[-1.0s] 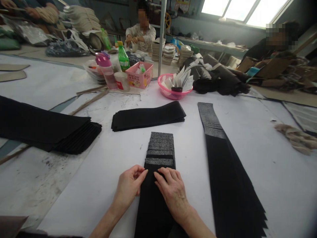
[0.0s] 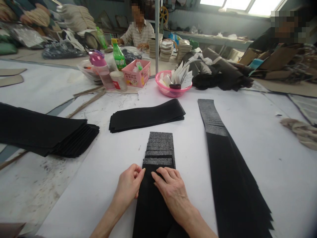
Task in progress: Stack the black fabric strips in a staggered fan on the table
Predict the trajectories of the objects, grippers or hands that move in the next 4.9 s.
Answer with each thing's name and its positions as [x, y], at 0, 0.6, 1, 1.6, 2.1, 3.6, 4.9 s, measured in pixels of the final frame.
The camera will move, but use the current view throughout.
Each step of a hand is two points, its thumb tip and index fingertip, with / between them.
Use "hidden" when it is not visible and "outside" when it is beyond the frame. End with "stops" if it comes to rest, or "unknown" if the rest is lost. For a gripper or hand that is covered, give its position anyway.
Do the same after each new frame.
left hand: [146, 168]/[142, 176] [146, 168]/[142, 171] [147, 172]/[142, 177] [146, 178]/[154, 169] [148, 174]/[154, 171] [147, 169]/[151, 166] [149, 171]/[157, 164]
right hand: [156, 181]/[152, 173] [155, 179]/[152, 168] [156, 182]/[153, 172] [159, 181]/[153, 173] [158, 167]/[158, 162] [158, 167]/[154, 165] [161, 168]/[159, 168]

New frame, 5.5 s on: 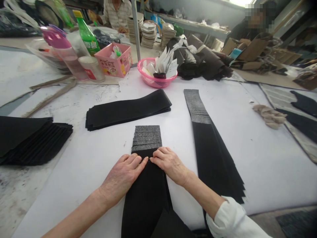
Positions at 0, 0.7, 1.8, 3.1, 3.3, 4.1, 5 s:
black fabric strip: [145, 198] [145, 200] [148, 197] [147, 200] [145, 198] [144, 200] [141, 216]
left hand: [138, 166]/[148, 158] [141, 166]/[152, 158] [146, 166]/[158, 157] [145, 166]/[151, 159] [140, 167]/[148, 159] [130, 167]/[138, 160] [130, 173]/[132, 172]
right hand: [153, 162]/[152, 162] [160, 161]/[157, 160] [165, 162]/[161, 160] [158, 164]/[152, 156] [159, 164]/[152, 156] [151, 161]/[151, 156] [140, 173]/[144, 173]

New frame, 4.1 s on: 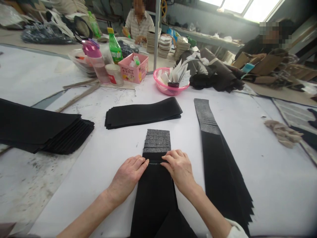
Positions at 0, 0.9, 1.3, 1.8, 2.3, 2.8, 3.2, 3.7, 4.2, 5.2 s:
black fabric strip: [154, 200] [153, 214] [153, 224] [152, 235] outside outside [155, 237] [159, 237] outside [161, 232]
left hand: [142, 168]/[149, 162] [146, 172]/[146, 172] [147, 182]/[146, 179] [145, 187]/[148, 184] [146, 193]/[147, 189] [145, 193]/[146, 192] [142, 190]/[141, 191] [147, 192]/[146, 190] [152, 196]/[150, 199] [153, 185]/[153, 184]
right hand: [162, 164]/[162, 159] [153, 173]/[157, 174] [153, 181]/[156, 182] [150, 185]/[152, 188] [150, 188]/[151, 188] [150, 189]/[155, 193] [170, 188]/[171, 193] [173, 190]/[176, 196] [160, 197]/[160, 195] [171, 186]/[167, 188]

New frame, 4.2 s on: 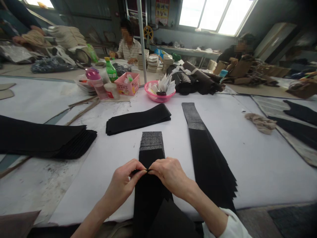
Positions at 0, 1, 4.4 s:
black fabric strip: [151, 202] [153, 195] [218, 237]
left hand: [145, 171]/[144, 175] [145, 165]/[146, 166] [149, 183]/[152, 175]
right hand: [151, 173]/[152, 173] [158, 164]/[157, 167] [209, 231]/[202, 184]

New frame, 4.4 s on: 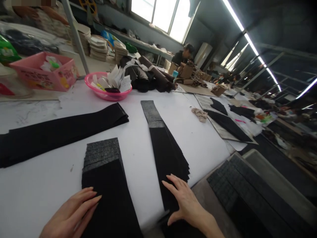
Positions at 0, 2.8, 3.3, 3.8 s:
black fabric strip: hidden [151, 187] [111, 216] [103, 211]
right hand: [171, 224]/[164, 182] [159, 147]/[154, 144] [118, 172]/[122, 171] [109, 167]/[112, 167]

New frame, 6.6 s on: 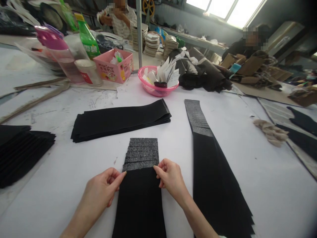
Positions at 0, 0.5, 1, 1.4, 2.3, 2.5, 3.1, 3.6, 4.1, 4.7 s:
black fabric strip: [140, 205] [140, 206] [139, 211] [138, 215] [140, 220] [140, 220] [139, 223] [138, 223] [138, 224] [138, 225]
left hand: [127, 174]/[119, 185] [127, 173]/[119, 185] [125, 174]/[118, 185] [125, 173]/[119, 184] [129, 179]/[140, 168] [128, 180]/[139, 168] [126, 180]/[134, 172] [125, 172]/[133, 166] [126, 172]/[134, 167] [126, 173]/[130, 171]
right hand: [156, 166]/[158, 172] [156, 166]/[158, 171] [155, 166]/[157, 171] [155, 166]/[157, 171] [153, 172]/[149, 169] [156, 177]/[149, 168] [143, 169]/[144, 166] [141, 168]/[143, 164] [141, 168]/[142, 168] [140, 170]/[136, 169]

